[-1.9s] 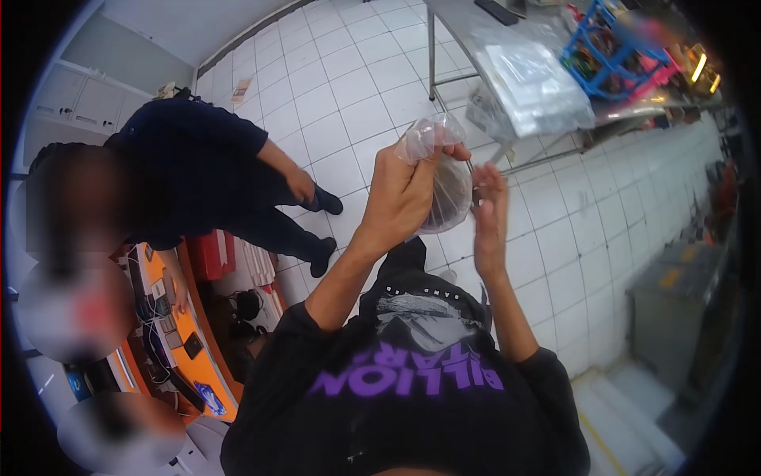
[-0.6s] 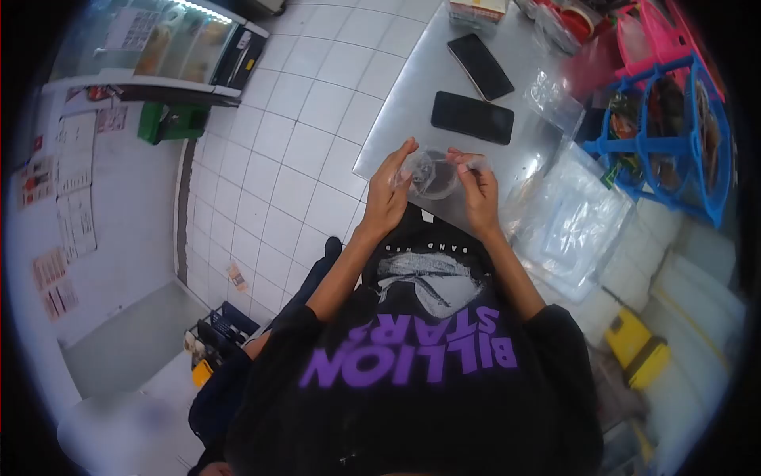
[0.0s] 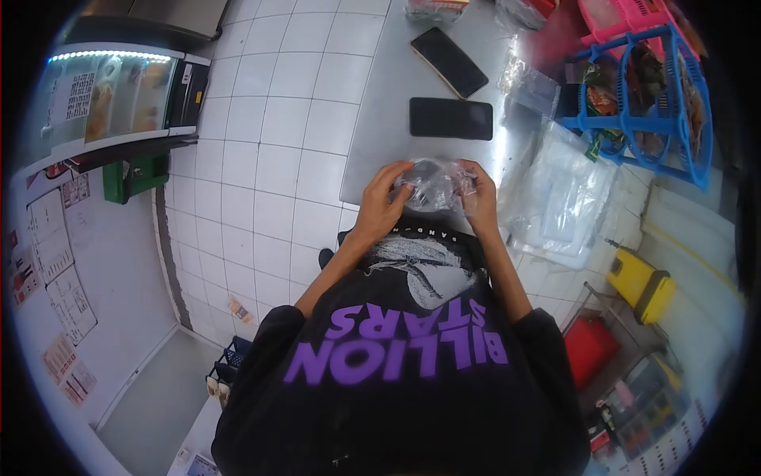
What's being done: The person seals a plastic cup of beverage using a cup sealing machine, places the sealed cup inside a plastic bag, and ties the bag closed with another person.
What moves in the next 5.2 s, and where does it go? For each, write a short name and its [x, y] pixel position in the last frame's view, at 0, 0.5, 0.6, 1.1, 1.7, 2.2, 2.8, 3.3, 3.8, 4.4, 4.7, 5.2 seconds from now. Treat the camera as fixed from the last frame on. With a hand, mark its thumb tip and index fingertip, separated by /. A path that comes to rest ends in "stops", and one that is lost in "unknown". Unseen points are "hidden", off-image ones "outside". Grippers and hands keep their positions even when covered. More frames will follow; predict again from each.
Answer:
drink cup in clear plastic bag: [433, 187] [428, 183] [428, 185] [429, 183] [421, 183] [432, 170] [432, 159] [429, 179] [409, 177] [397, 164] [389, 163] [386, 174]
left hand: [411, 188]/[410, 166] [403, 181]/[400, 167] [406, 188]/[392, 164] [411, 189]/[418, 175] [397, 189]/[402, 164] [384, 156]/[389, 134] [369, 143]/[411, 135] [403, 150]/[423, 153] [387, 168]/[416, 160] [377, 155]/[376, 149] [394, 178]/[363, 134] [421, 162]/[419, 145]
right hand: [452, 177]/[453, 168] [492, 43]/[486, 35] [486, 42]/[484, 39] [481, 168]/[465, 139] [436, 195]/[432, 149] [466, 130]/[463, 121] [450, 155]/[446, 136] [426, 197]/[430, 173] [415, 161]/[410, 156] [417, 137]/[406, 120] [416, 137]/[415, 124] [389, 171]/[376, 145]

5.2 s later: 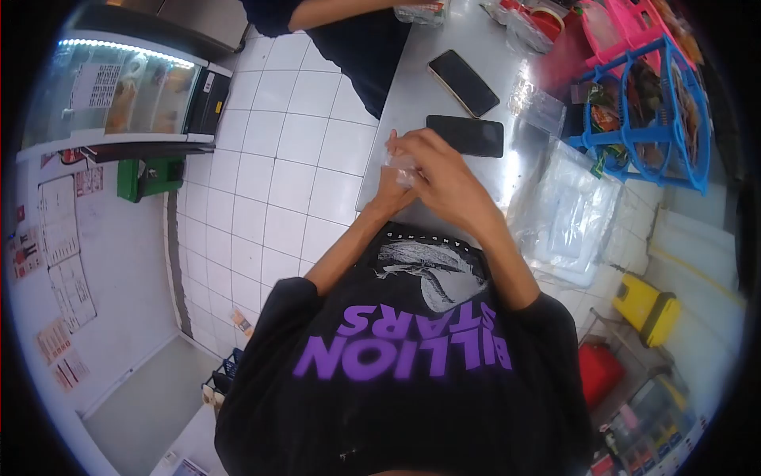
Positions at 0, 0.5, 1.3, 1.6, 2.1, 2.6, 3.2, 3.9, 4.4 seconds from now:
drink cup in clear plastic bag: [405, 178] [411, 224] [397, 248] [400, 238] [406, 250] [414, 236] [431, 203] [436, 199] [438, 197]
left hand: [437, 172]/[436, 156] [418, 183]/[419, 186] [432, 247]/[422, 236] [450, 281]/[434, 249] [421, 272]/[433, 253] [379, 236]/[404, 223] [437, 170]/[447, 173] [433, 169]/[423, 180] [436, 174]/[419, 176]
right hand: [410, 171]/[400, 146] [443, 217]/[393, 189] [408, 288]/[369, 232] [406, 276]/[380, 216] [441, 257]/[372, 209] [438, 257]/[423, 162] [460, 206]/[474, 178] [464, 216]/[468, 217] [440, 213]/[450, 219]

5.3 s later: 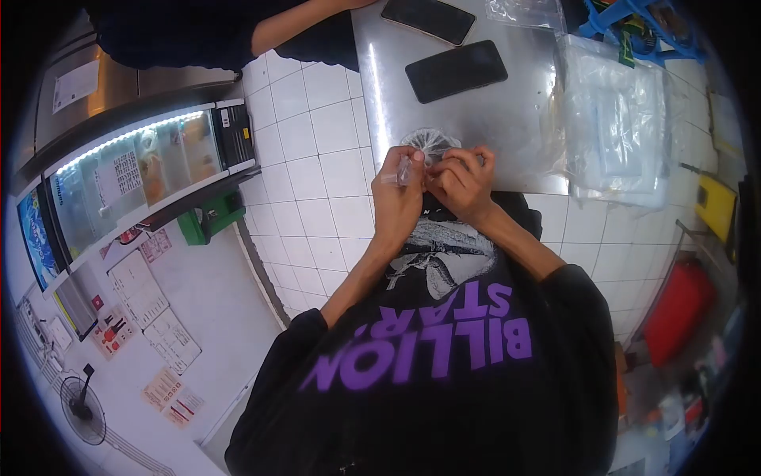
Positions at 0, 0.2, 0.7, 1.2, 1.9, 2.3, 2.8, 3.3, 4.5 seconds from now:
left hand: [421, 154]/[421, 160] [414, 151]/[419, 155] [421, 149]/[420, 144] [424, 155]/[429, 137] [424, 161]/[432, 140] [422, 161]/[432, 140] [429, 150]/[429, 135] [435, 157]/[438, 142] [424, 152]/[416, 137]
right hand: [430, 173]/[444, 181] [428, 172]/[441, 181] [430, 163]/[442, 161] [444, 147]/[457, 139] [444, 145]/[454, 136] [439, 152]/[438, 144] [448, 143]/[450, 121] [452, 147]/[454, 128] [434, 168]/[432, 153]

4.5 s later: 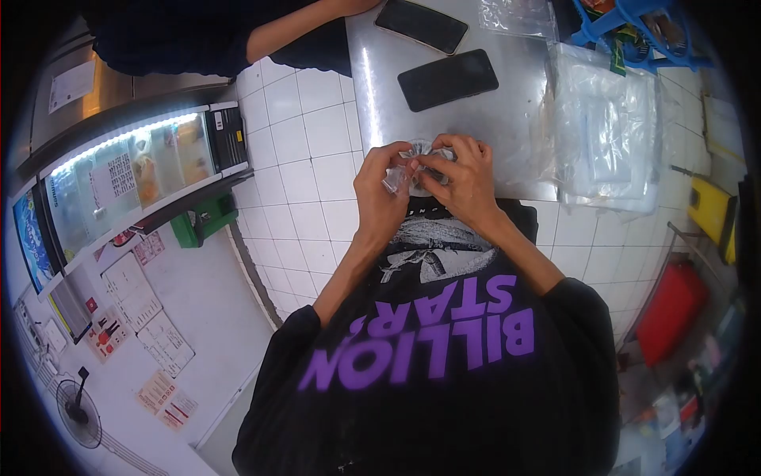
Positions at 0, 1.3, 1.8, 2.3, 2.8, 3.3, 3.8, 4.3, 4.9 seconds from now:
drink cup in clear plastic bag: [419, 167] [420, 165] [413, 162] [422, 171] [429, 171] [421, 171] [426, 161] [405, 174] [387, 170]
left hand: [415, 162]/[407, 147] [403, 165]/[423, 175] [416, 171]/[405, 155] [417, 160]/[404, 151] [427, 163]/[415, 152] [422, 165]/[408, 152] [429, 161]/[412, 150] [398, 152]/[384, 132] [376, 157]/[364, 136]
right hand: [425, 177]/[422, 163] [420, 178]/[421, 161] [423, 173]/[416, 152] [438, 157]/[430, 149] [452, 166]/[448, 164] [439, 164]/[438, 156] [457, 175]/[450, 168] [389, 156]/[386, 127] [390, 139]/[391, 134]

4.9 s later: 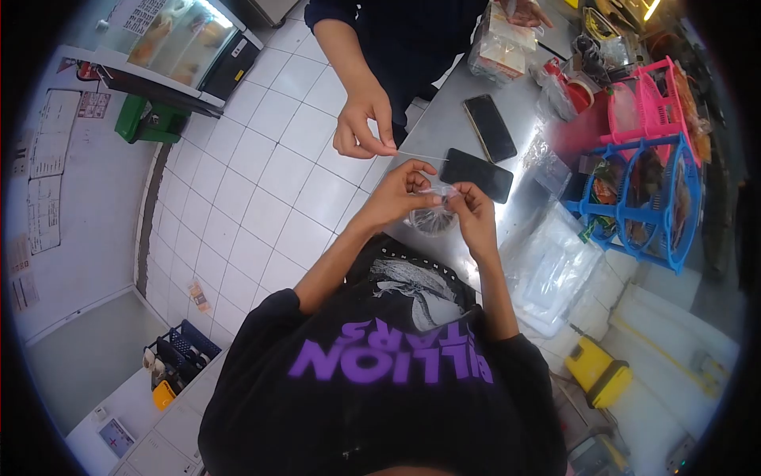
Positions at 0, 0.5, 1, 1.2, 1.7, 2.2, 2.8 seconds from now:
drink cup in clear plastic bag: [432, 212] [431, 184] [468, 144] [487, 101] [488, 86] [495, 79] [498, 71]
left hand: [441, 199]/[435, 177] [414, 153]/[427, 135] [421, 112]/[432, 105] [420, 122]/[426, 118] [405, 164]/[413, 160] [390, 175]/[397, 171] [389, 181]/[397, 178]
right hand: [449, 193]/[447, 190] [456, 154]/[452, 155] [490, 99]/[486, 97] [507, 68]/[505, 67] [520, 42]/[520, 40] [525, 38]/[539, 39] [523, 28]/[537, 31]

